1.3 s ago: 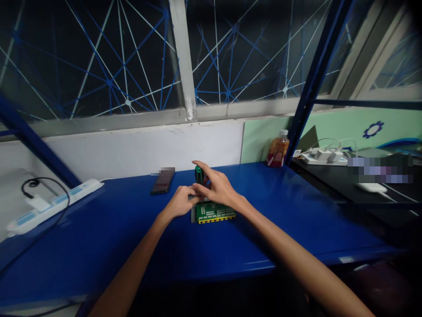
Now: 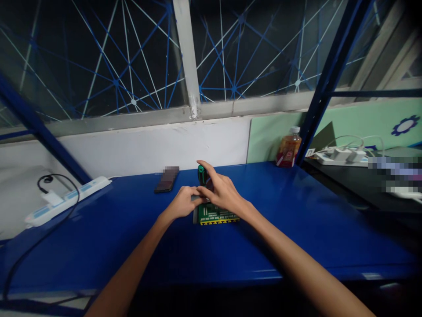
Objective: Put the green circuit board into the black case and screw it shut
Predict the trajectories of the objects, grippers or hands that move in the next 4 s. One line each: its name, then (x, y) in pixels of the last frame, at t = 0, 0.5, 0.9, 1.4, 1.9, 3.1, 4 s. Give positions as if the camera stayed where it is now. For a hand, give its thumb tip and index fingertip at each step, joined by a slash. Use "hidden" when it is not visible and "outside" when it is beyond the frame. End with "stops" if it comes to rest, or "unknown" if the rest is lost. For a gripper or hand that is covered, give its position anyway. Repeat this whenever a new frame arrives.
green and black screwdriver: (202, 178) (198, 179) (198, 180) (200, 179) (202, 179) (199, 181) (217, 166)
left hand: (206, 199)/(211, 201) (205, 198)/(205, 200) (206, 199)/(206, 199) (206, 198)/(208, 200) (206, 198)/(209, 202) (205, 200)/(205, 203) (210, 200)/(213, 192)
right hand: (203, 189)/(198, 162) (201, 191)/(197, 164) (200, 192)/(195, 166) (206, 191)/(197, 163) (206, 190)/(198, 163) (202, 192)/(196, 165) (215, 172)/(219, 150)

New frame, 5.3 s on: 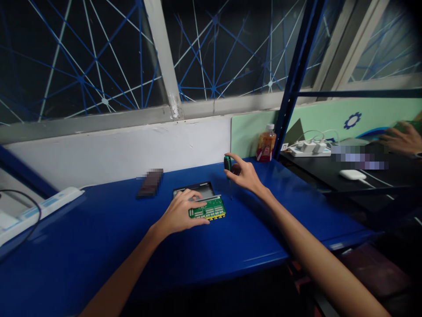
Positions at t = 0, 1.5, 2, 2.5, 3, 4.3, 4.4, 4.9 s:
green and black screwdriver: (228, 168) (219, 168) (221, 167) (217, 170) stops
left hand: (208, 223)/(208, 206) (208, 203)/(211, 206) (214, 220)/(213, 200) (215, 221)/(214, 203) (215, 220)/(214, 204) (217, 193)/(219, 192) stops
right hand: (227, 171)/(225, 156) (216, 170)/(224, 150) (219, 171)/(222, 150) (216, 176)/(216, 155) (213, 178)/(213, 157) stops

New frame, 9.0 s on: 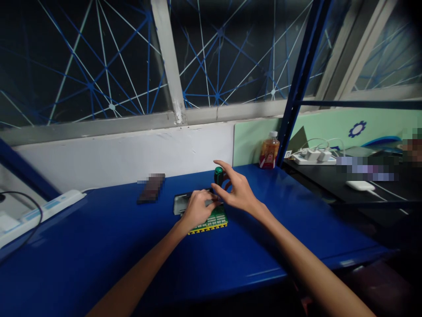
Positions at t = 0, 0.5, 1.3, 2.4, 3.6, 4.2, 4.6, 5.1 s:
green and black screwdriver: (218, 180) (215, 181) (211, 182) (221, 179) (226, 191) stops
green circuit board on black base with yellow ports: (207, 218) (207, 219) (208, 218) (208, 218) (207, 219) (207, 214) (193, 204) (193, 201)
left hand: (219, 200)/(223, 201) (220, 202)/(223, 201) (218, 201)/(223, 202) (219, 202)/(224, 202) (211, 242)/(212, 211) (211, 228)/(208, 207) (196, 201)/(197, 196) (186, 186)/(194, 198)
right hand: (216, 185)/(215, 162) (218, 186)/(213, 166) (215, 189)/(213, 164) (212, 187)/(216, 163) (229, 190)/(235, 181) (231, 180)/(240, 176) (217, 185)/(211, 183) (213, 189)/(214, 194)

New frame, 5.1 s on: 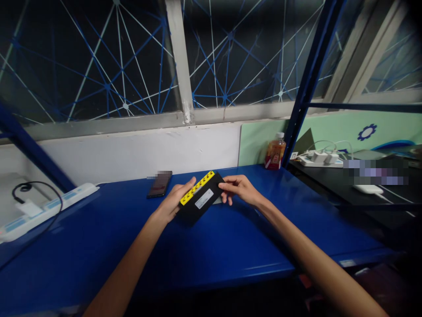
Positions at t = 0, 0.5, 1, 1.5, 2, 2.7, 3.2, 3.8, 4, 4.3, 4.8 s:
left hand: (196, 181)/(202, 194) (189, 196)/(185, 199) (186, 206)/(185, 200) (188, 207)/(185, 200) (188, 207)/(188, 199) (183, 206)/(183, 201) (184, 213)/(183, 207) (187, 211)/(185, 203) (188, 213)/(189, 194) (187, 218)/(188, 193) (187, 214)/(188, 195)
right hand: (221, 185)/(221, 191) (219, 181)/(223, 192) (212, 192)/(222, 201) (213, 201)/(228, 206) (215, 199)/(228, 205) (215, 200)/(227, 206) (217, 205)/(229, 205) (215, 200)/(227, 205) (216, 200)/(225, 198) (215, 207)/(218, 189) (215, 208)/(217, 188)

